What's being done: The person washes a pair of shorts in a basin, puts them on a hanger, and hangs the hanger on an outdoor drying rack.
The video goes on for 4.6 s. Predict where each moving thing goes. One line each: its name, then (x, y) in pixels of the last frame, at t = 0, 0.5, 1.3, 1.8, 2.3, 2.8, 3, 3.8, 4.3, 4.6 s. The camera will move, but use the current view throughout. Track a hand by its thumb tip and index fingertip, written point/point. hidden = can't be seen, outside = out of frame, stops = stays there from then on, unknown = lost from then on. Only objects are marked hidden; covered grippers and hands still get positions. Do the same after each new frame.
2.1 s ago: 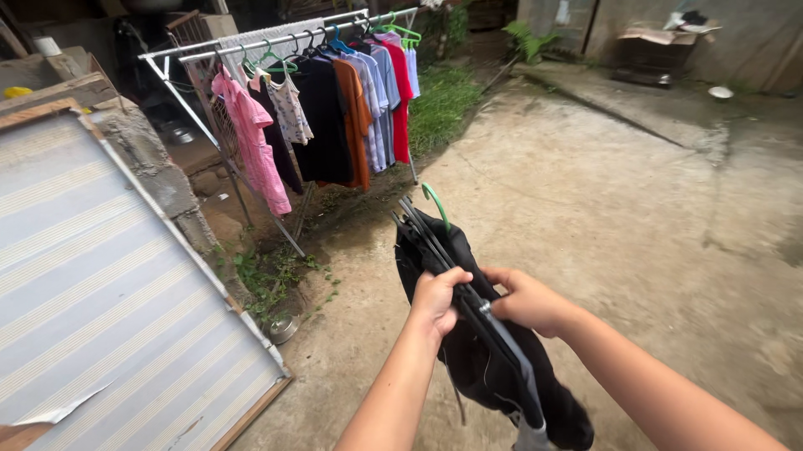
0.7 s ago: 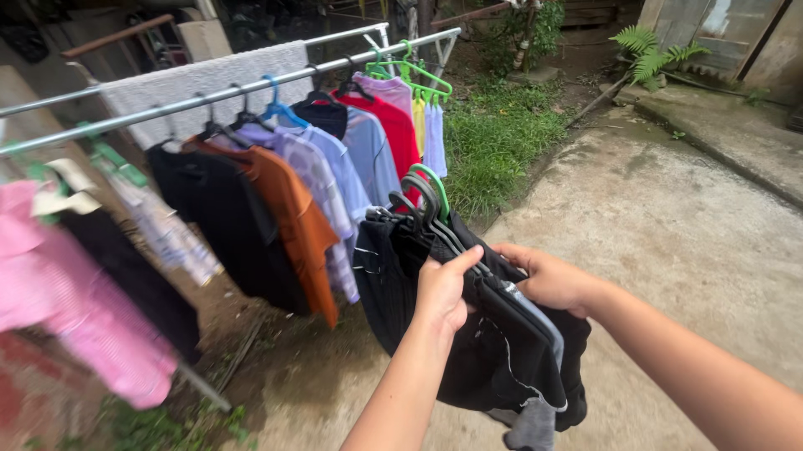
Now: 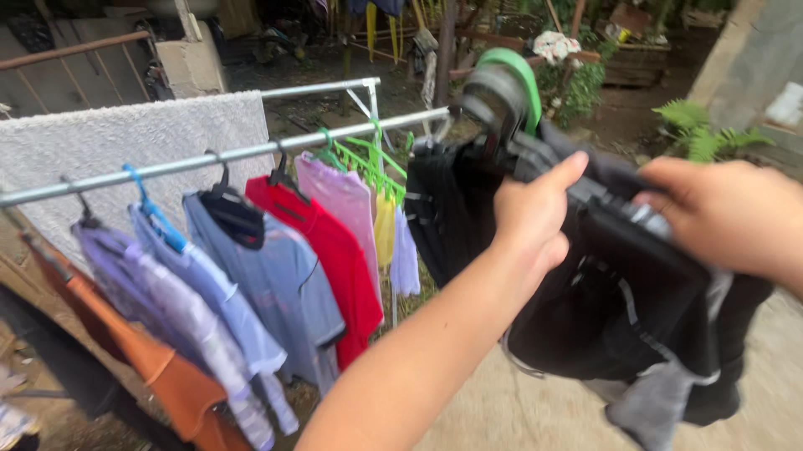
black white-trimmed shorts on hanger: (602, 294) (492, 28) (334, 102) (313, 113) (300, 89) (297, 36) (308, 57) (321, 137) (302, 143) (298, 142)
black striped shorts on hanger: (445, 213) (342, 134) (257, 70) (242, 85) (224, 45) (197, 0) (224, 15) (258, 114) (239, 122) (233, 119)
black garment on green hanger: (728, 326) (484, 171) (373, 100) (365, 139) (372, 157) (336, 115) stops
gray shorts on hanger: (652, 401) (495, 134) (358, 97) (338, 118) (330, 111) (340, 89) (341, 80) (362, 163) (335, 168) (314, 154)
right hand: (637, 206)/(640, 191) outside (349, 61)/(351, 58) (358, 109)/(361, 107) (361, 125)/(364, 122) outside (314, 9)/(303, 2) (326, 122)/(324, 129) (324, 126)/(321, 130) (316, 127)/(313, 127)

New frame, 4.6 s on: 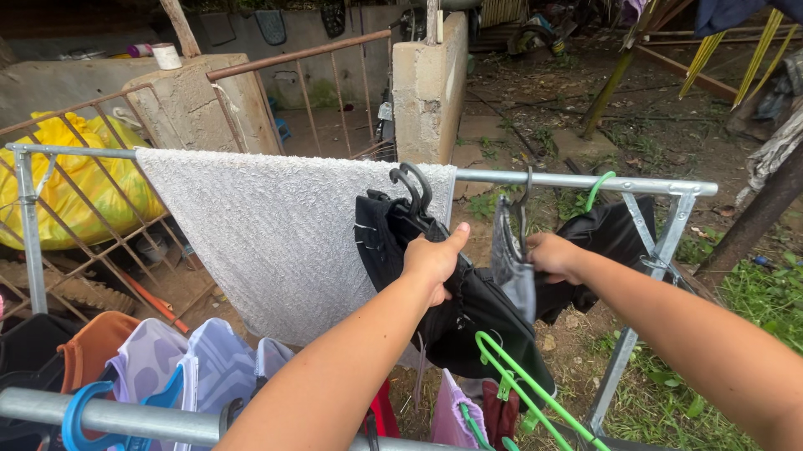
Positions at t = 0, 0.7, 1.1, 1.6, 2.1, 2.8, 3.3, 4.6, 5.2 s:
black white-trimmed shorts on hanger: (477, 319) (503, 324) (513, 298) (413, 297) (351, 286) (261, 294) (266, 293) (447, 301) (447, 300)
black striped shorts on hanger: (383, 244) (404, 242) (406, 273) (305, 290) (273, 283) (209, 276) (223, 269) (399, 258) (424, 245)
gray shorts on hanger: (512, 269) (529, 249) stops
light gray towel: (282, 238) (282, 238) (282, 238) (282, 238) (272, 231) (314, 225) (253, 234) (229, 225) (229, 225)
left hand: (467, 226)/(427, 234) (486, 246)/(447, 240) (299, 274)/(314, 232) (109, 275)/(126, 231) (115, 210)/(123, 174) (170, 162)/(176, 157) (102, 160)/(107, 165) (125, 292)/(166, 244) (392, 247)/(390, 221)
right hand: (530, 252)/(525, 245) (505, 279)/(494, 259) (507, 250)/(492, 240) (417, 246)/(409, 215) (370, 250)/(370, 233) (285, 282)/(292, 257) (287, 287)/(291, 272) (454, 234)/(475, 233) (456, 226)/(468, 233)

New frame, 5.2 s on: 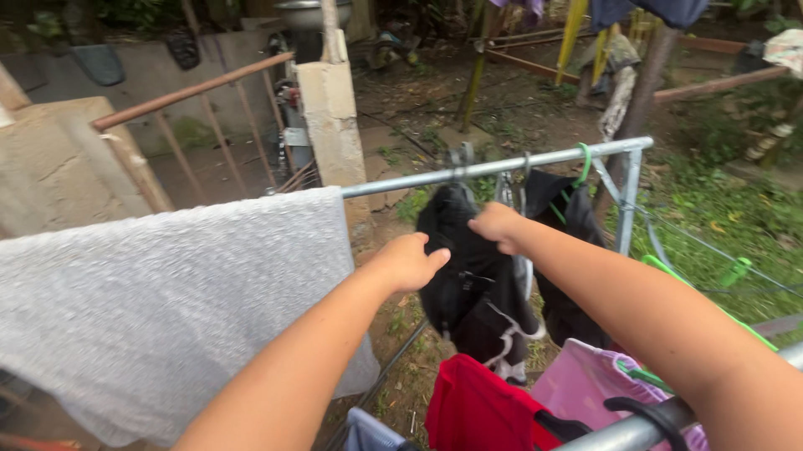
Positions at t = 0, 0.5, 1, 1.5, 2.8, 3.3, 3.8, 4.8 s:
black white-trimmed shorts on hanger: (483, 294) (459, 311) (462, 293) (486, 278) hidden hidden hidden hidden
black striped shorts on hanger: (442, 251) (428, 270) (430, 249) (409, 246) hidden hidden hidden hidden
left hand: (448, 256)/(423, 234) (469, 261)/(465, 253) (464, 258)/(454, 263) (461, 291)/(446, 264) outside/(33, 411) unknown
right hand: (471, 223)/(480, 227) (445, 231)/(445, 241) (453, 238)/(450, 243) (497, 250)/(485, 232) outside/(72, 417) unknown

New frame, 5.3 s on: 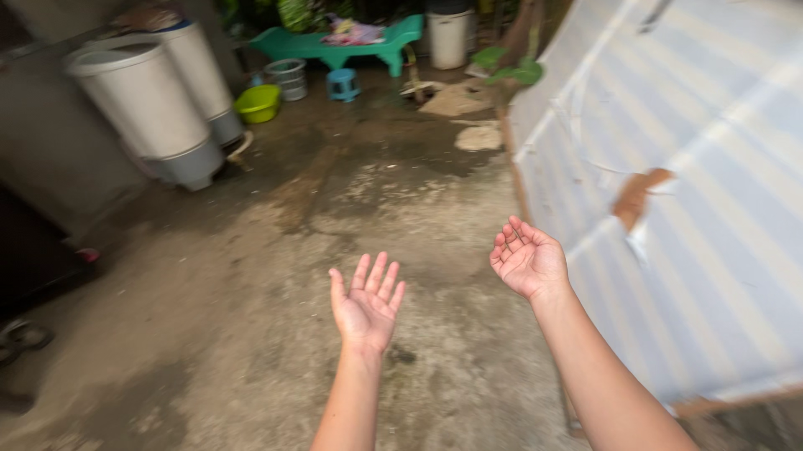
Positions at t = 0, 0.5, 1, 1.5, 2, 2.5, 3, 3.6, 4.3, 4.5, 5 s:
gray plastic laundry basket: (287, 79) (287, 79) (287, 79) (287, 79) (287, 79) (287, 79) (287, 79) (287, 79) (287, 79) (291, 73) (270, 72)
left hand: (333, 270)/(370, 254) (217, 189)/(245, 177) (170, 109)/(185, 102) (213, 52)/(227, 49) (221, 30)/(231, 30) (242, 12)/(250, 13) (231, 12)/(236, 13) (226, 13)/(228, 13) (241, 54)/(242, 56) (244, 58)/(246, 61) (245, 89)/(246, 92)
right hand: (524, 225)/(514, 219) (377, 149)/(373, 146) (279, 79)/(274, 78) (306, 43)/(304, 42) (283, 19)/(280, 19) (297, 5)/(295, 4) (273, 9)/(271, 8) (261, 9)/(259, 8) (272, 61)/(275, 63) (273, 70)/(278, 69) (273, 66)/(275, 70)

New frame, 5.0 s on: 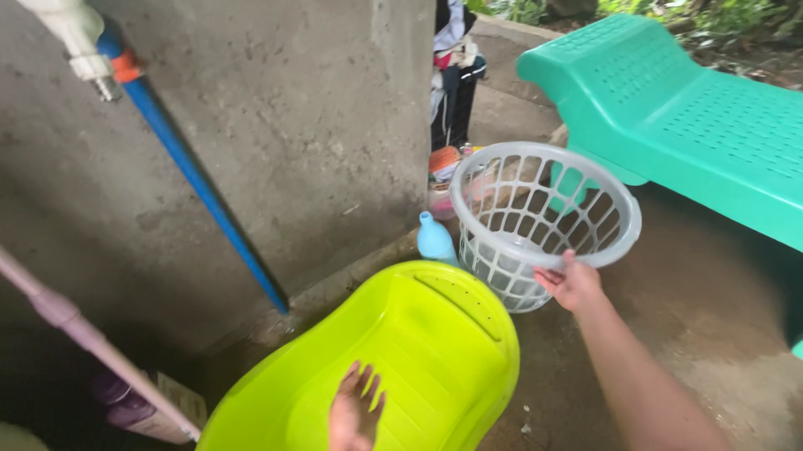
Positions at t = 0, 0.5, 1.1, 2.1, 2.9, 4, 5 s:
gray plastic laundry basket: (537, 223) (540, 203) stops
lime green plastic tub: (376, 370) (358, 391) (462, 401) (675, 349) stops
left hand: (359, 370)/(363, 363) outside (315, 436)/(276, 432) (591, 434)/(531, 403) (298, 152)/(353, 174) unknown
right hand: (567, 252)/(559, 261) (492, 341)/(496, 334) (613, 417)/(617, 432) (541, 360)/(554, 350) (510, 124)/(447, 160) unknown

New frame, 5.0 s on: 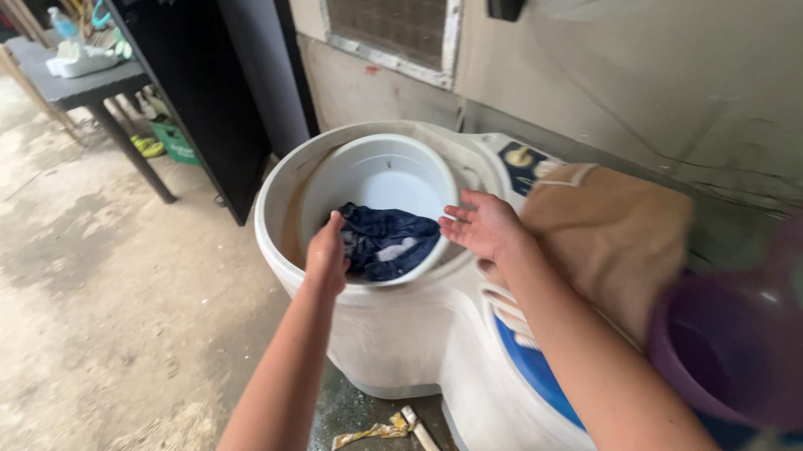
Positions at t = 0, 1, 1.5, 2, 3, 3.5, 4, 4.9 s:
white plastic basin: (380, 207) (380, 215) (384, 180) (438, 170) outside outside outside outside
dark blue denim shorts: (386, 242) (379, 252) (383, 225) (424, 223) outside outside outside outside
left hand: (337, 213)/(346, 218) (314, 218)/(310, 231) (287, 155)/(276, 186) (273, 170)/(275, 167) outside outside outside outside
right hand: (465, 192)/(452, 202) (454, 235)/(479, 212) (475, 195)/(486, 199) (592, 166)/(595, 168) unknown

